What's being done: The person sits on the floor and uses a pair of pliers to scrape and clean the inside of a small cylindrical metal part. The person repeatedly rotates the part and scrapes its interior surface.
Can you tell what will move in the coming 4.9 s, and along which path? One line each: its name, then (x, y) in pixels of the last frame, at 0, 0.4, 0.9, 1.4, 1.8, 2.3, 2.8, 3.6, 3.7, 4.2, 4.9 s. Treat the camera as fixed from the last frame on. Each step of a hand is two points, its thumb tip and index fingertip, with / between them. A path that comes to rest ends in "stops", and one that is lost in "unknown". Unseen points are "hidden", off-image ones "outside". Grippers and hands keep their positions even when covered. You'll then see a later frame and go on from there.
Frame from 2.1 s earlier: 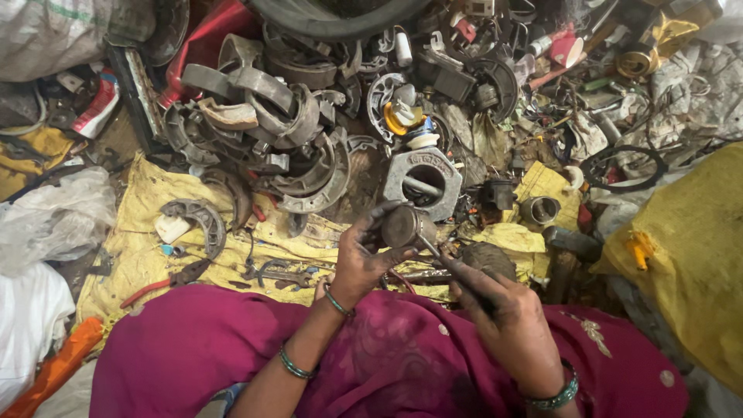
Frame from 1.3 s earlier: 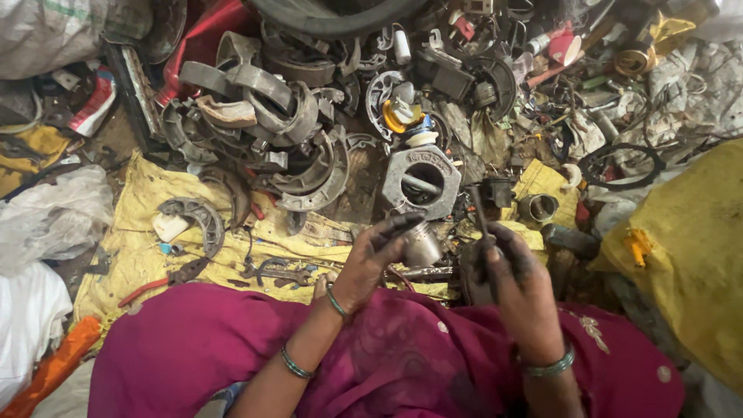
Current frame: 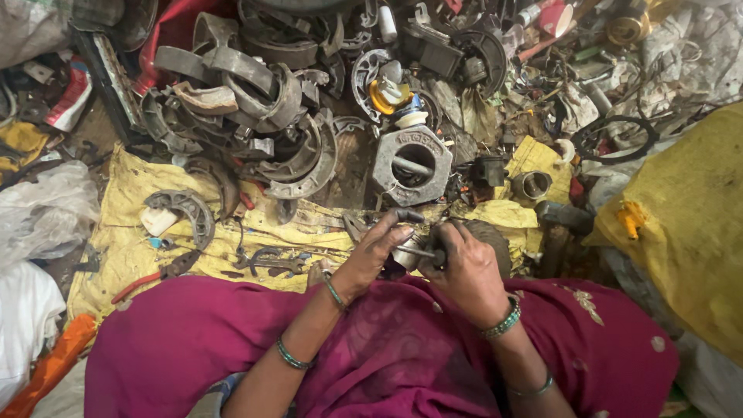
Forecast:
small cylindrical metal piston: (410, 247) (400, 241) (400, 214) (390, 209) (379, 204) (381, 205) (408, 224) (392, 207) (392, 206) (408, 231) (409, 244)
thin metal scraping tool with dark handle: (434, 254) (440, 245) (444, 242) (432, 254) (418, 259) (421, 246) (472, 224) (428, 262) (429, 262) (472, 226) (446, 253)
left hand: (406, 230)/(420, 223) (394, 219)/(415, 212) (399, 231)/(396, 195) (393, 228)/(383, 187) (392, 224)/(372, 182) (397, 226)/(377, 184) (416, 246)/(405, 200) (396, 228)/(384, 185) (398, 229)/(386, 186) (391, 223)/(398, 202) (398, 224)/(419, 218)
right hand: (423, 261)/(439, 238) (440, 247)/(447, 229) (451, 255)/(447, 222) (435, 274)/(425, 238) (423, 271)/(414, 237) (428, 257)/(423, 228) (468, 242)/(466, 222) (425, 275)/(420, 230) (426, 273)/(421, 229) (458, 241)/(462, 216) (439, 253)/(443, 228)

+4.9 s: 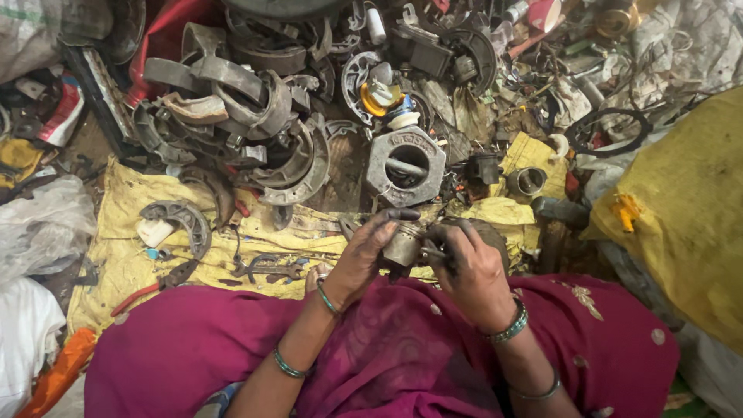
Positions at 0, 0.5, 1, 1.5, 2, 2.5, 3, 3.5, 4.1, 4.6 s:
small cylindrical metal piston: (402, 245) (402, 244) (385, 236) (397, 239) (402, 218) (391, 218) (393, 219) (389, 214) stops
thin metal scraping tool with dark handle: (439, 253) (441, 241) (457, 224) (446, 232) (453, 229) (461, 235) stops
left hand: (389, 225)/(411, 218) (389, 222)/(411, 218) (365, 210)/(400, 214) (368, 207)/(413, 224) (405, 242)/(407, 213) (397, 245)/(393, 204) (400, 247)/(399, 210) (396, 236)/(395, 207) (400, 236)/(400, 209) (399, 231)/(397, 209)
right hand: (432, 253)/(435, 228) (440, 240)/(448, 223) (427, 244)/(424, 200) (416, 256)/(411, 213) (417, 244)/(426, 213) (445, 232)/(441, 209) (447, 232)/(441, 213) stops

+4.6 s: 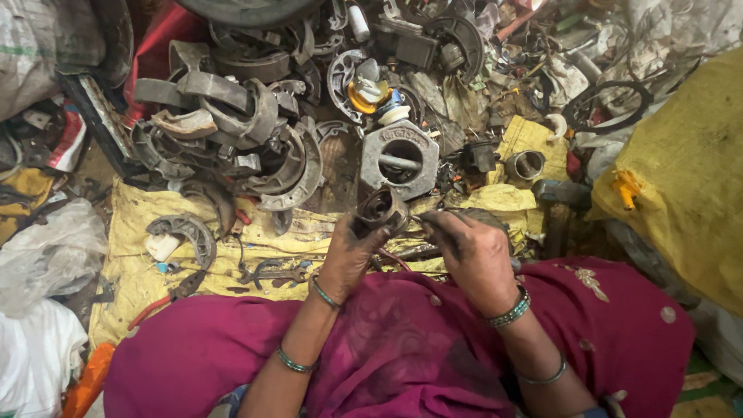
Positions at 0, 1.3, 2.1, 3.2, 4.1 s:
right hand: (429, 229)/(429, 215) (426, 231)/(426, 217) (444, 241)/(428, 217) (431, 229)/(430, 216) (427, 231)/(427, 218)

